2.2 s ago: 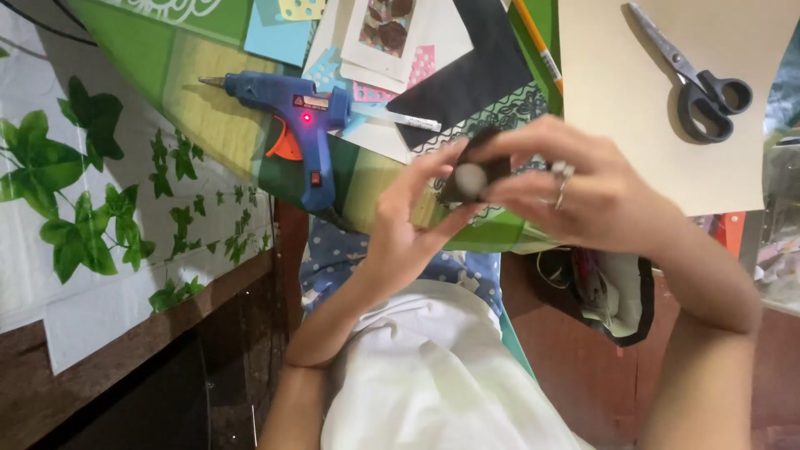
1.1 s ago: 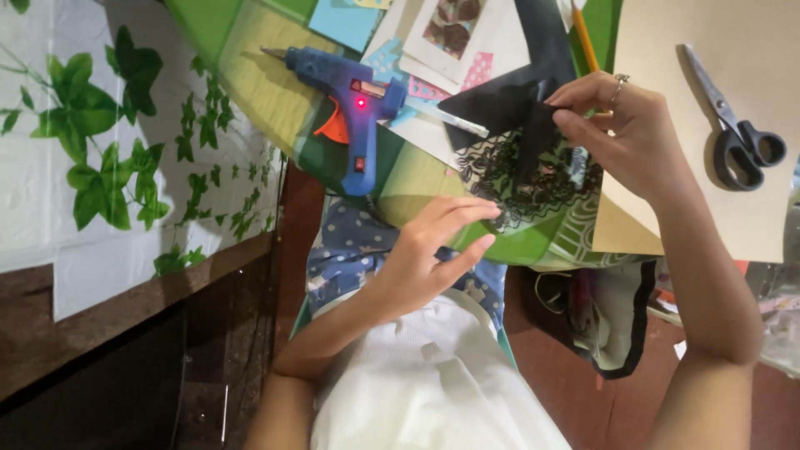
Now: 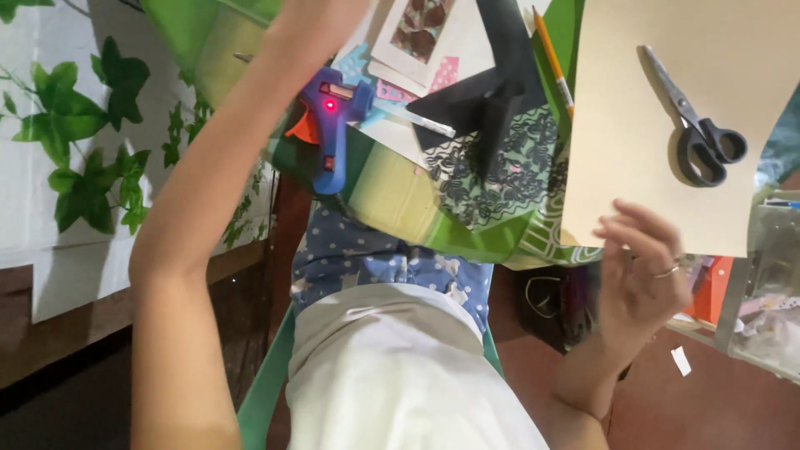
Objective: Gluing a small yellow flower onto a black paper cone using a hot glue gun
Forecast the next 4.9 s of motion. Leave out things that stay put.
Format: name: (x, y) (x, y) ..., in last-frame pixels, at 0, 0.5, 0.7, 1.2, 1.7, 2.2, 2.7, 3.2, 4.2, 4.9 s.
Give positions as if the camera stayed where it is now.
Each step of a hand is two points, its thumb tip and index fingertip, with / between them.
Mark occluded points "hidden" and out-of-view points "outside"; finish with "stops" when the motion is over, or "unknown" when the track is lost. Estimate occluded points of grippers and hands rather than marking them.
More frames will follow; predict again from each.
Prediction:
blue hot glue gun: (330, 100) (330, 100) (330, 100) (329, 94) (453, 195) (491, 299) (500, 312) (483, 311) (486, 308) (477, 304)
small yellow flower: hidden (264, 133) (283, 151) (319, 162) (325, 239) (378, 222) (386, 226) (394, 230) (398, 245) (386, 230)
left hand: (362, 37)/(356, 29) (263, 148)/(265, 137) (281, 168)/(286, 153) (319, 174)/(320, 152) (335, 258)/(319, 249) (379, 241)/(369, 231) (383, 239)/(374, 247) (389, 246)/(382, 248) (394, 256)/(386, 262) (380, 243)/(376, 245)
right hand: (613, 234)/(605, 231) (413, 263)/(401, 215) (372, 217)/(370, 156) (363, 156)/(340, 141) (474, 232)/(440, 251) (515, 323)/(441, 311) (497, 332)/(458, 306) (505, 351)/(452, 306) (501, 345)/(458, 310) (497, 338)/(449, 308)

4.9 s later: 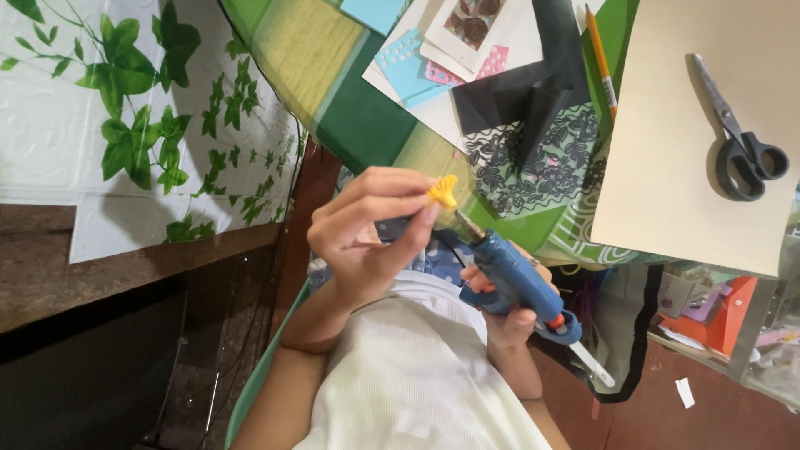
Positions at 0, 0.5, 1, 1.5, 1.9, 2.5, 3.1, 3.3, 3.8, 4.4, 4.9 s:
blue hot glue gun: (518, 278) (529, 274) (563, 262) (578, 248) (579, 255) (576, 259) (583, 250) (580, 253) (577, 257) (584, 266) (588, 267)
small yellow flower: (442, 193) (439, 191) (443, 161) (504, 231) (510, 248) (509, 257) (505, 244) (505, 243) (506, 240) (508, 250) (510, 249)
left hand: (435, 204)/(431, 206) (437, 203)/(425, 204) (439, 177)/(433, 167) (491, 237)/(496, 241) (505, 249)/(506, 222) (506, 258)/(516, 245) (504, 245)/(507, 235) (504, 242)/(507, 232) (506, 240)/(509, 232) (505, 246)/(513, 234) (508, 248)/(510, 243)
right hand: (530, 317)/(479, 289) (547, 316)/(479, 281) (584, 290)/(508, 279) (506, 253)/(527, 248) (506, 257)/(530, 258) (506, 260)/(530, 265) (514, 249)/(533, 251) (510, 249)/(532, 253) (501, 249)/(525, 253) (507, 250)/(532, 259) (515, 251)/(538, 259)

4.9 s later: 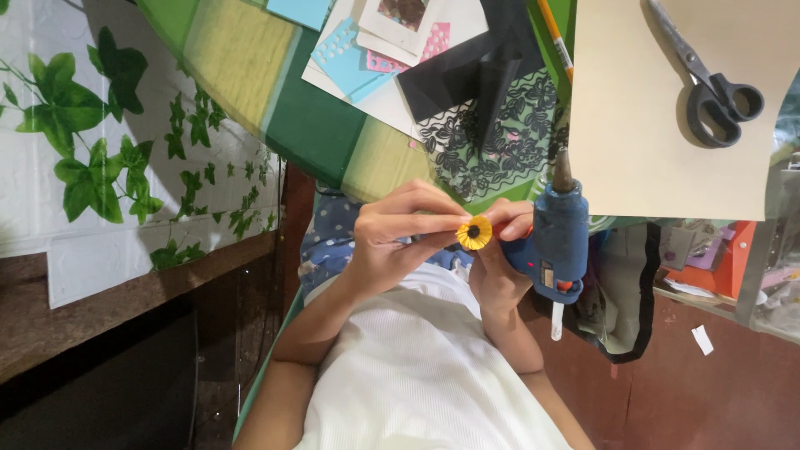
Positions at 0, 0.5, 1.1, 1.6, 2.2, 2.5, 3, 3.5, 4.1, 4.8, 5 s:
blue hot glue gun: (559, 239) (554, 238) (549, 242) (543, 246) (561, 237) (559, 235) (558, 236) (545, 213) (535, 248) (514, 256) (515, 256)
small yellow flower: (474, 233) (469, 235) (466, 237) (456, 228) (447, 228) (443, 221) (425, 212) (452, 135) (447, 134) (459, 157) (462, 158)
left hand: (466, 233)/(467, 228) (464, 234)/(464, 229) (469, 242)/(463, 228) (456, 228)/(459, 218) (448, 220)/(453, 216) (446, 218)/(445, 212) (440, 222)/(433, 207) (449, 153)/(474, 144) (441, 153)/(472, 142) (454, 172)/(484, 167) (454, 174)/(485, 169)
right hand: (484, 232)/(509, 237) (477, 234)/(504, 239) (468, 233)/(501, 240) (465, 226)/(492, 241) (488, 224)/(511, 236) (487, 224)/(509, 234) (490, 228)/(507, 234) (529, 239)/(509, 242) (507, 278)/(478, 255) (488, 270)/(471, 253) (489, 270)/(474, 255)

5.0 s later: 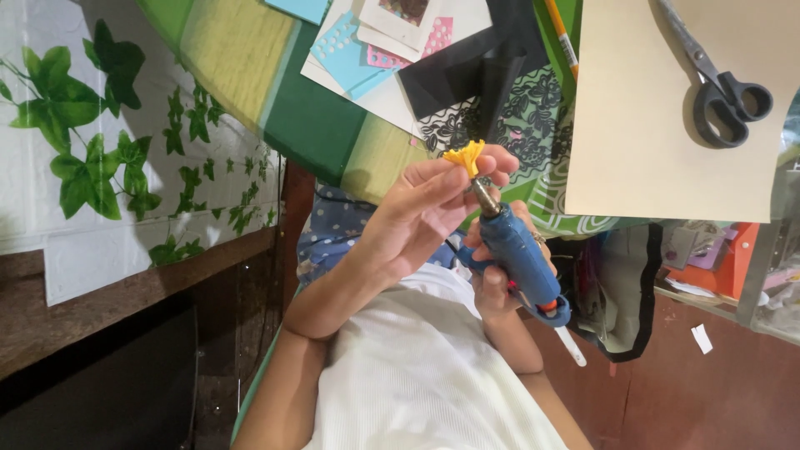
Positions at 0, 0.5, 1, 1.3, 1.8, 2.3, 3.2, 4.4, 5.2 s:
blue hot glue gun: (518, 256) (517, 255) (518, 252) (517, 251) (516, 247) (544, 230) (551, 230) (551, 226) (604, 225)
small yellow flower: (465, 156) (466, 157) (462, 153) (462, 152) (455, 155) (494, 131) (501, 136) (504, 150) (460, 135)
left hand: (458, 173)/(489, 168) (460, 176)/(491, 168) (458, 171)/(481, 164) (459, 170)/(483, 166) (430, 160)/(482, 164) (328, 110)/(360, 58) (376, 155)/(361, 160) (479, 157)/(490, 135) (471, 150)/(456, 145)
right hand: (491, 270)/(476, 254) (489, 269)/(477, 251) (489, 268)/(479, 249) (489, 264)/(478, 251) (488, 261)/(475, 248) (518, 239)/(492, 236) (527, 244)/(496, 241) (532, 235)/(494, 238) (590, 235)/(535, 235)

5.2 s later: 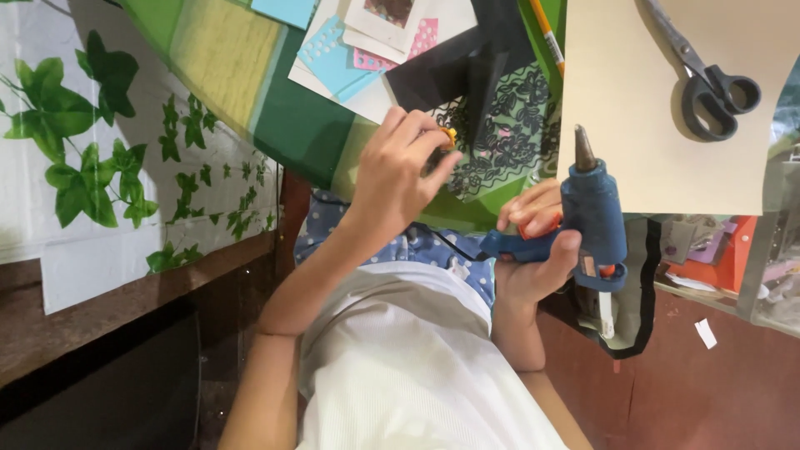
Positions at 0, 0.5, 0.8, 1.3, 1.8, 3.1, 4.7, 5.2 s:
blue hot glue gun: (592, 222) (596, 209) (551, 179) (559, 175) (541, 175) (481, 218) (353, 173) (244, 87)
small yellow flower: (449, 136) (428, 118) (430, 124) (256, 64) hidden (395, 167) hidden hidden
left hand: (460, 152)/(446, 147) (428, 132)/(424, 132) (427, 136)/(424, 137) (242, 88)/(250, 99) outside (382, 181)/(386, 177) unknown
right hand: (579, 233)/(526, 234) (576, 223)/(532, 227) (541, 197)/(502, 209) (537, 192)/(507, 202) (525, 199)/(490, 214) (469, 251)/(436, 251) (337, 207)/(327, 199) (231, 133)/(246, 116)

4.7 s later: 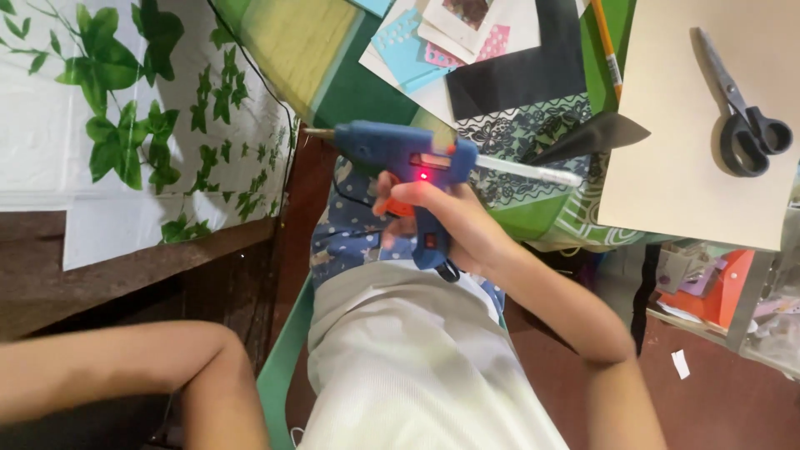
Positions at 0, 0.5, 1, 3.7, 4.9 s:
blue hot glue gun: (412, 160) (316, 60) (335, 28) (364, 25) (364, 25)
small yellow flower: hidden hidden (5, 138) (171, 44) (576, 154)
right hand: (394, 190)/(381, 183) (300, 104)/(308, 90) (322, 76)/(329, 65) outside (583, 168)/(571, 153)

